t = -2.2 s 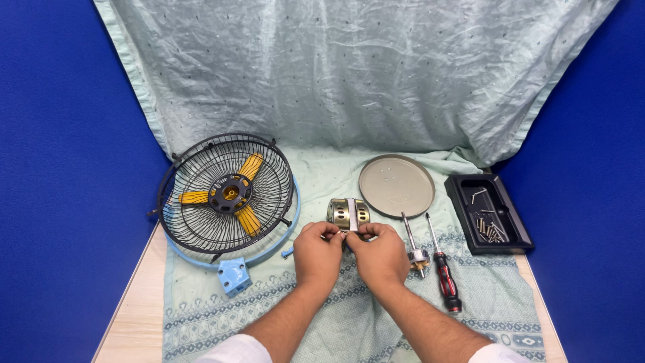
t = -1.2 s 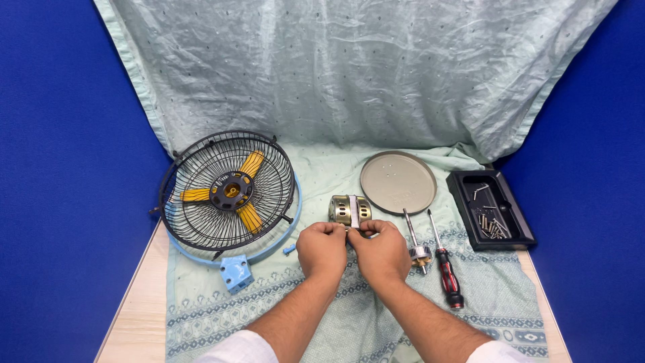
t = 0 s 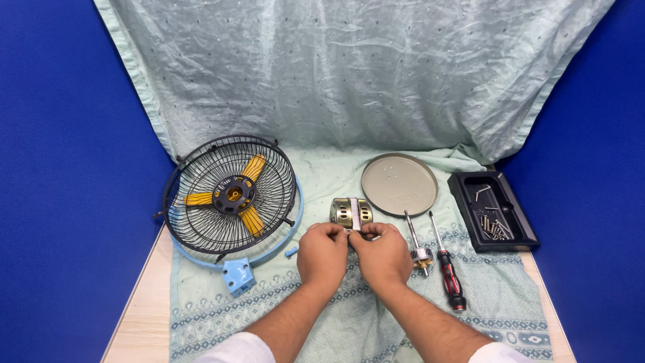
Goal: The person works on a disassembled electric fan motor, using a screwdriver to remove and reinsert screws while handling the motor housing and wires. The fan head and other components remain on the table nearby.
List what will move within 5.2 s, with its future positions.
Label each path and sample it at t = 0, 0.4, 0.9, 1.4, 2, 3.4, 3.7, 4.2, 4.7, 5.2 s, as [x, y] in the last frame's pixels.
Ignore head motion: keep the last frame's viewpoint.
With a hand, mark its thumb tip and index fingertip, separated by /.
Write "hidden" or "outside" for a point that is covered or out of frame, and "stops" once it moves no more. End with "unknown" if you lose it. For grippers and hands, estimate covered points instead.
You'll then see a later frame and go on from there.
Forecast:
left hand: [344, 232]/[342, 235] [345, 232]/[342, 236] [344, 227]/[342, 230] [344, 228]/[339, 230] stops
right hand: [351, 234]/[365, 234] [352, 234]/[365, 234] [352, 233]/[365, 233] [352, 234]/[365, 234] [353, 235]/[366, 233] [364, 235]/[363, 230] stops

